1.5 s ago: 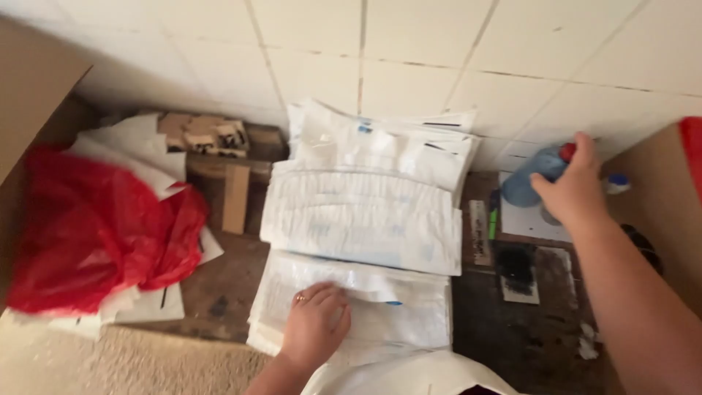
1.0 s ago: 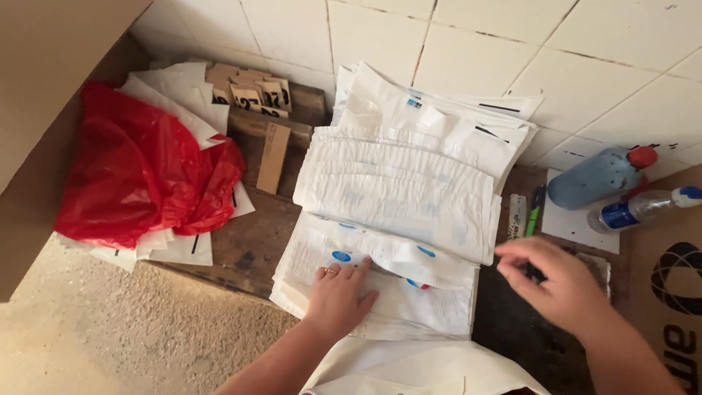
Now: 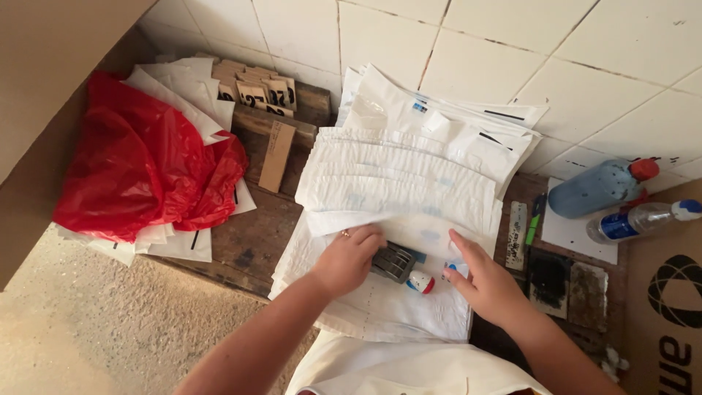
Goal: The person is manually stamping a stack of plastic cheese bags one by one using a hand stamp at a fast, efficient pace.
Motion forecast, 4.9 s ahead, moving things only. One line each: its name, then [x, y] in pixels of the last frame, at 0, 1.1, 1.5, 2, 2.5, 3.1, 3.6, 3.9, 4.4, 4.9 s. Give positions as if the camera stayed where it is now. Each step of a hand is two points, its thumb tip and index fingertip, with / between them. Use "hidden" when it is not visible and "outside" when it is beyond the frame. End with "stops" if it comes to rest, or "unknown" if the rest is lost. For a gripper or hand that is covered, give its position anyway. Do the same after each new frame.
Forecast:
hand stamp with red and white handle: [401, 269] [544, 269] [630, 279] [596, 263] [580, 263] [574, 273] [426, 265] [414, 261] [411, 259] [444, 251]
white plastic cheese bag: [389, 230] [406, 215] [406, 215] [406, 215] [406, 215] hidden hidden hidden hidden hidden
left hand: [362, 256]/[381, 246] [362, 244]/[378, 226] [379, 247]/[393, 223] [380, 253]/[391, 221] [380, 255]/[390, 222] [387, 264]/[391, 223] [385, 290]/[393, 231] stops
right hand: [448, 272]/[451, 233] [537, 271]/[570, 263] [631, 272]/[664, 266] [585, 267]/[619, 251] [571, 265]/[603, 252] [601, 271]/[621, 266] [431, 270]/[458, 250] [419, 269]/[444, 247] [413, 268]/[438, 247] [467, 252]/[495, 244]

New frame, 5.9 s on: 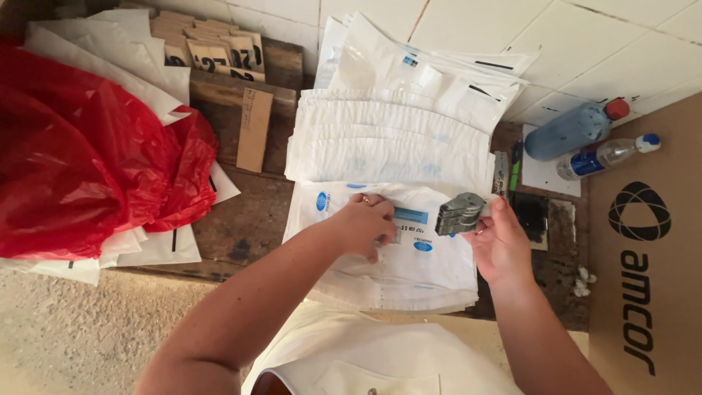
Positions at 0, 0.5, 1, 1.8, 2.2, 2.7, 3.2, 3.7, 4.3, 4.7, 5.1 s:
hand stamp with red and white handle: [467, 213] [507, 256] [465, 264] [456, 230] [462, 233] [488, 244] [432, 252] [473, 233] [429, 249] [487, 250] [442, 271]
bunch of white plastic cheese bags: [384, 244] [391, 232] [394, 214] [393, 200] [391, 215] [393, 219] [396, 221] [391, 213] [396, 218] [392, 220] [398, 216]
left hand: [375, 263]/[381, 244] [389, 245]/[391, 243] [391, 226]/[391, 227] [391, 206]/[382, 211] [379, 265]/[395, 261] [386, 245]/[386, 238] [395, 240]/[399, 236] [376, 255]/[380, 246] [386, 267]/[391, 261] [376, 262]/[385, 253] [394, 236]/[391, 231]
right hand: [499, 202]/[491, 201] [548, 252]/[540, 244] [480, 269]/[505, 248] [468, 229]/[486, 216] [494, 220]/[481, 217] [517, 232]/[510, 219] [420, 254]/[444, 235] [488, 234]/[507, 218] [422, 254]/[440, 236] [504, 252]/[525, 234] [439, 280]/[464, 256]

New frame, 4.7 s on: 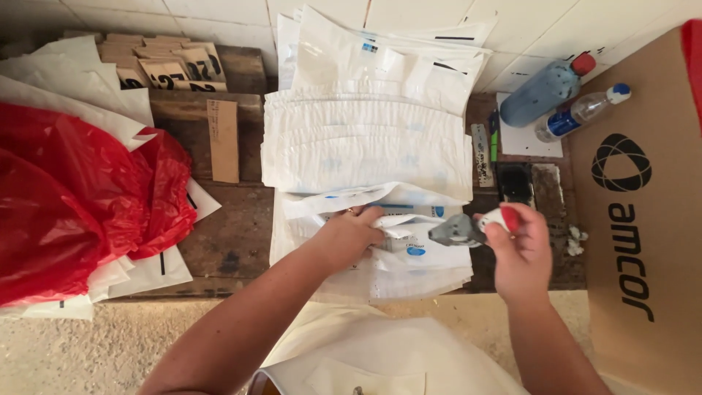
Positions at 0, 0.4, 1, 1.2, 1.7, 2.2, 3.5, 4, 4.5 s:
hand stamp with red and white handle: [472, 227] [432, 254] [456, 224] [481, 233] [421, 248] [467, 235] [443, 216] [558, 177] [539, 168]
bunch of white plastic cheese bags: [378, 211] [381, 207] [378, 220] [380, 222] [382, 221] [382, 229] [381, 225] [380, 229] [379, 232]
left hand: [369, 255]/[376, 245] [380, 227]/[376, 223] [364, 271]/[369, 260] [371, 257]/[371, 254] [376, 270]/[380, 262] [369, 275]/[371, 266] [363, 283]/[379, 267] [357, 275]/[373, 260] [360, 285]/[369, 265]
right hand: [488, 227]/[507, 206] [430, 264]/[452, 237] [476, 219]/[489, 204] [506, 229]/[519, 213] [408, 253]/[428, 231] [487, 230]/[496, 212] [450, 215]/[468, 195] [565, 178]/[585, 160] [543, 168]/[557, 152]

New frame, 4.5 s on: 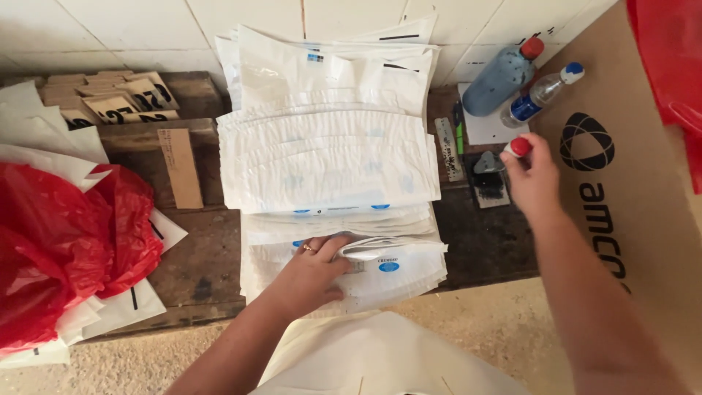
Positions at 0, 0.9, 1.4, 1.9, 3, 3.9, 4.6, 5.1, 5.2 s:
hand stamp with red and white handle: [502, 157] [505, 242] [397, 253] [404, 242] [408, 263] [437, 220] [382, 254] [457, 248] [463, 252]
bunch of white plastic cheese bags: [351, 239] [349, 238] [349, 221] [349, 220] [351, 208] [334, 175] stops
white plastic cheese bag: hidden hidden hidden hidden [345, 273] [349, 259] [337, 199] stops
left hand: [335, 295]/[341, 275] [339, 259]/[331, 267] [338, 245]/[334, 245] [337, 249]/[332, 248] [335, 230]/[335, 234] [346, 274]/[348, 273] [358, 273]/[362, 254] [328, 298]/[328, 284] [317, 327]/[339, 280]
right hand: [505, 157]/[517, 138] [530, 248]/[529, 224] [391, 264]/[408, 234] [406, 252]/[425, 224] [423, 245]/[423, 229] [462, 201]/[451, 188] [375, 267]/[389, 244] [479, 244]/[490, 225] [489, 249]/[500, 229]

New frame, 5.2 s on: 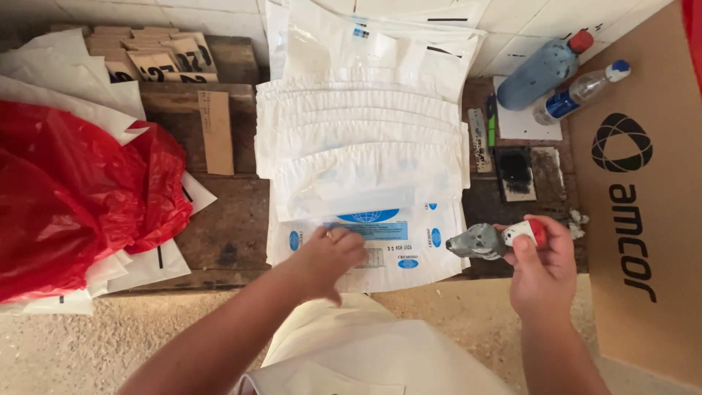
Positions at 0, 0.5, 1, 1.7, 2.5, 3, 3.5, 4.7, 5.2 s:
hand stamp with red and white handle: [494, 239] [510, 244] [431, 222] [472, 216] [514, 234] [480, 251] [418, 204] [534, 150] [453, 224]
white plastic cheese bag: [371, 252] [369, 250] [374, 158] [361, 174] [361, 174] [361, 174] hidden hidden hidden
white plastic cheese bag: hidden hidden [369, 242] [371, 242] [370, 242] [368, 210] [361, 182] [361, 182] hidden
white plastic cheese bag: hidden hidden hidden hidden hidden [366, 248] [366, 248] [371, 204] [370, 199]
left hand: [337, 304]/[362, 259] [334, 263]/[335, 269] [315, 141]/[306, 139] [352, 251]/[347, 247] [351, 243]/[350, 251] [357, 214]/[338, 219] [359, 268]/[368, 242] [358, 220]/[353, 223] [362, 202]/[355, 206]
right hand: [522, 238]/[534, 220] [542, 244]/[548, 226] [426, 230]/[449, 203] [497, 215]/[513, 197] [543, 235]/[556, 221] [500, 254]/[511, 232] [412, 205]/[428, 182] [537, 149]/[561, 132] [460, 230]/[481, 201]

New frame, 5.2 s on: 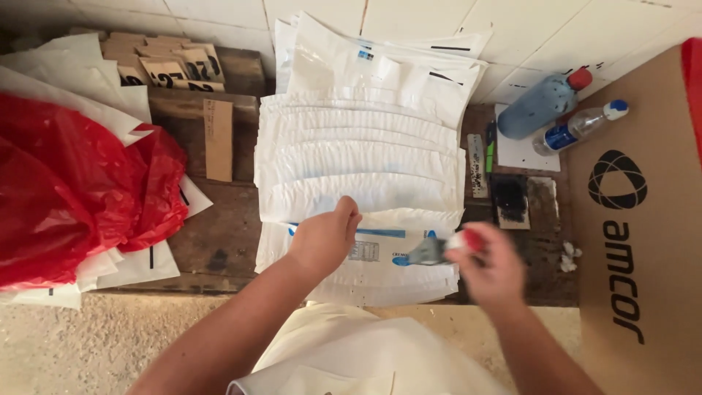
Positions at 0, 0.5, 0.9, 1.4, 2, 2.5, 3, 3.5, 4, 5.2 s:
hand stamp with red and white handle: [442, 248] [402, 241] [452, 232] [465, 266] [407, 238] [474, 248] [427, 282] [409, 232] [467, 253] [429, 273]
white plastic cheese bag: [362, 217] [359, 195] stops
bunch of white plastic cheese bags: hidden [362, 261] [364, 254] [363, 242] [365, 236] [367, 232] [366, 233] [368, 233] [365, 228] [367, 219]
left hand: [354, 220]/[347, 222] [368, 254]/[383, 225] [352, 276]/[352, 266] [358, 247]/[358, 250] [364, 275]/[372, 271] [356, 266]/[356, 257] [356, 247]/[357, 249] [354, 271]/[360, 265] [354, 250]/[354, 241] [356, 231]/[353, 228]
right hand: [449, 254]/[471, 228] [396, 250]/[414, 230] [464, 237]/[488, 215] [487, 270]/[499, 250] [398, 243]/[415, 225] [492, 250]/[512, 232] [433, 288]/[447, 264] [397, 237]/[414, 217] [487, 253]/[503, 234] [433, 276]/[444, 249]

